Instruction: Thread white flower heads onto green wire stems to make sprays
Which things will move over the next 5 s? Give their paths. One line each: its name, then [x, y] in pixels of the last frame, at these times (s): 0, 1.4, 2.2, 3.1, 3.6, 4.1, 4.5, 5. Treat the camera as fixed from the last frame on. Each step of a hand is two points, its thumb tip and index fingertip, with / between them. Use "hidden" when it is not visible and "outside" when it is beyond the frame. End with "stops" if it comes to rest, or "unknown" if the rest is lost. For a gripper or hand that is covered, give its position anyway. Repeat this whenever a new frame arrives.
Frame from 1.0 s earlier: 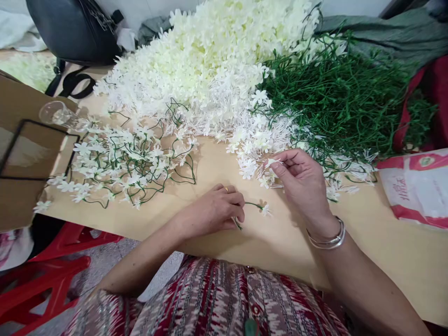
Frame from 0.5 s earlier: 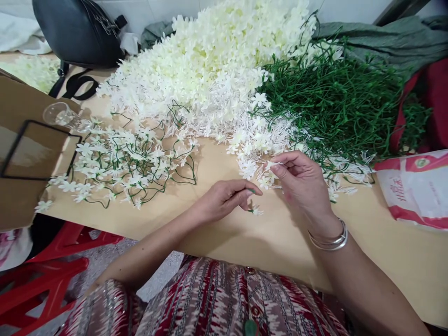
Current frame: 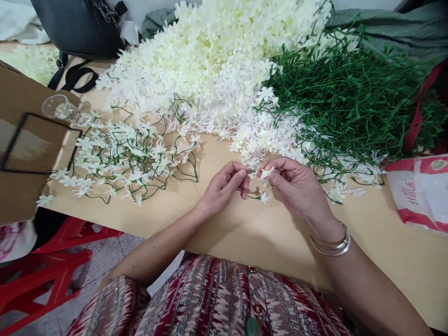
green wire stem with a white blossom: [250, 194] [243, 200] [242, 199] [240, 182] hidden hidden hidden hidden
white flower head: [266, 174] [259, 180] [256, 177] [243, 168] hidden hidden hidden hidden
white flower head: hidden hidden hidden hidden hidden [263, 179] [254, 177] [250, 168]
left hand: [252, 171]/[248, 175] [259, 181]/[250, 185] [257, 177]/[249, 183] [234, 167]/[232, 170] [155, 148]/[96, 122] [259, 187]/[267, 174] [255, 177]/[247, 178] [254, 168]/[244, 170]
right hand: [262, 173]/[265, 172] [253, 182]/[259, 184] [250, 179]/[256, 181] [290, 152]/[291, 156] [276, 166]/[278, 168] [266, 177]/[264, 179] [267, 171]/[262, 170] [269, 169]/[267, 170]

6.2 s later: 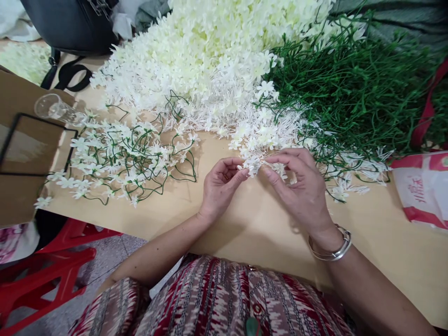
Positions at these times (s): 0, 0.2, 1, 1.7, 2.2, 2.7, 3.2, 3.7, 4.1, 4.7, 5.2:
white flower head: [251, 166] [252, 171] [258, 173] [254, 174] [256, 179] [256, 174] [251, 170] [252, 165] [256, 173] [258, 169] [259, 170]
left hand: [254, 171]/[243, 167] [257, 174]/[247, 173] [257, 174]/[254, 172] [262, 176]/[250, 180] [261, 177]/[252, 182] [255, 170]/[248, 177] [251, 170]/[236, 175] [253, 170]/[245, 161] [258, 178]/[257, 172] [252, 177]/[258, 172] [253, 176]/[255, 175]
right hand: [264, 169]/[263, 163] [252, 177]/[250, 170] [262, 172]/[261, 172] [256, 177]/[254, 176] [259, 178]/[255, 178] [280, 160]/[279, 162] [274, 162]/[273, 158] [273, 168]/[273, 172] [257, 175]/[266, 175] [259, 174]/[268, 169] [255, 174]/[258, 161]

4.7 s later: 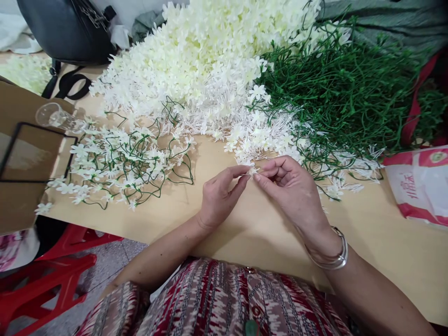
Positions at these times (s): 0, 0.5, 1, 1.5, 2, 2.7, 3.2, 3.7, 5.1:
white flower head: [253, 171] [253, 171] [252, 170] [253, 172] [260, 171] [268, 162] [266, 169] [264, 170] [249, 178]
forked green wire stem: hidden hidden hidden hidden hidden [261, 96] [247, 169] [237, 184] [239, 190]
left hand: [247, 178]/[252, 173] [247, 177]/[249, 176] [249, 179]/[249, 174] [251, 178]/[250, 175] [252, 129]/[259, 122] [261, 101]/[257, 107] [245, 174]/[242, 170] [246, 173]/[244, 171] [250, 178]/[246, 179]
right hand: [253, 175]/[262, 170] [250, 175]/[252, 162] [252, 174]/[254, 174] [250, 174]/[249, 168] [255, 171]/[256, 172] [265, 162]/[265, 163] [261, 169]/[264, 169] [256, 171]/[260, 171] [252, 180]/[250, 183]

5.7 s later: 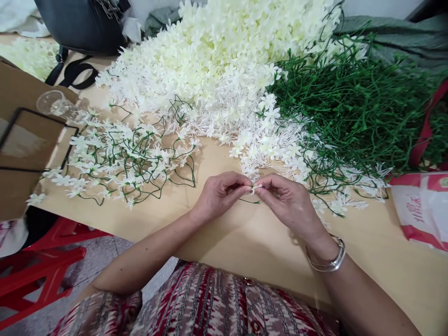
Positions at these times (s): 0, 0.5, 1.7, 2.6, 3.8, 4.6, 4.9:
white flower head: [255, 188] [255, 178] [253, 213] stops
forked green wire stem: [242, 199] [243, 198] [235, 217] stops
left hand: [254, 189]/[250, 188] [256, 184]/[249, 184] [256, 185]/[251, 177] [254, 178]/[250, 175] [254, 180]/[256, 176] [256, 187]/[257, 182] [256, 186]/[256, 181]
right hand: [255, 189]/[254, 193] [267, 178]/[268, 173] [263, 181]/[263, 178] [256, 185]/[255, 185] [259, 180]/[261, 178] [263, 182]/[260, 182] [262, 182]/[259, 182]

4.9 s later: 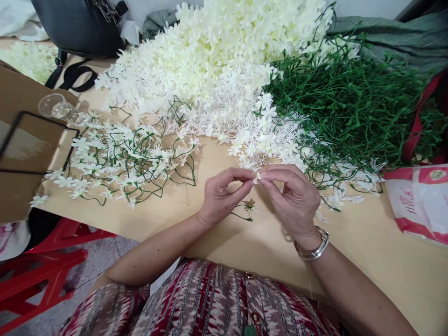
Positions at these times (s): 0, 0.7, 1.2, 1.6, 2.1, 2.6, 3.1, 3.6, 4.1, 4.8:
white flower head: [257, 175] [278, 169] [274, 171] [270, 171] [271, 170] [271, 170] [277, 166] [279, 171] [272, 178] [270, 178]
green wire stem: hidden hidden hidden hidden hidden hidden [252, 117] [237, 182] [240, 189] [243, 193]
left hand: [254, 182]/[254, 178] [240, 165]/[241, 159] [234, 159]/[239, 150] [234, 133]/[237, 134] [236, 142]/[238, 138] [274, 128]/[272, 122] [254, 120]/[256, 121] [260, 164]/[254, 161] [268, 175]/[264, 173] [270, 179]/[263, 179]
right hand: [260, 179]/[257, 179] [280, 166]/[281, 166] [273, 169]/[275, 171] [269, 170]/[270, 173] [270, 169]/[271, 172] [270, 170]/[270, 171] [279, 164]/[279, 167] [276, 169]/[279, 168] [268, 176]/[269, 175] [269, 178]/[271, 176]

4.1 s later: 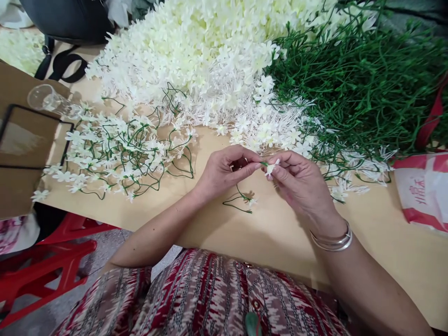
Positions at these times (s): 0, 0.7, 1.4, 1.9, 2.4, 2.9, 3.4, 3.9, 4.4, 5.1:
white flower head: [271, 169] [269, 169] [267, 166] [266, 166] [266, 168] [265, 168] [266, 160] [260, 157] [254, 159] hidden
green wire stem: [238, 181] [241, 185] [241, 186] [240, 188] [239, 189] [240, 190] [241, 185] [241, 179] [240, 177] [226, 194]
left hand: [267, 166]/[263, 164] [269, 171]/[262, 171] [268, 168]/[261, 169] [268, 166]/[260, 169] [270, 169]/[263, 171] [269, 169]/[261, 171] [265, 162]/[258, 163] [261, 158]/[254, 160] [259, 155]/[252, 160] [251, 175]/[246, 178]
right hand: [267, 167]/[269, 167] [267, 169]/[271, 167] [265, 166]/[268, 162] [265, 166]/[270, 166] [264, 170]/[269, 167] [262, 168]/[267, 167] [274, 160]/[272, 155] [261, 168]/[258, 160] [256, 171]/[251, 158] [296, 140]/[289, 140]

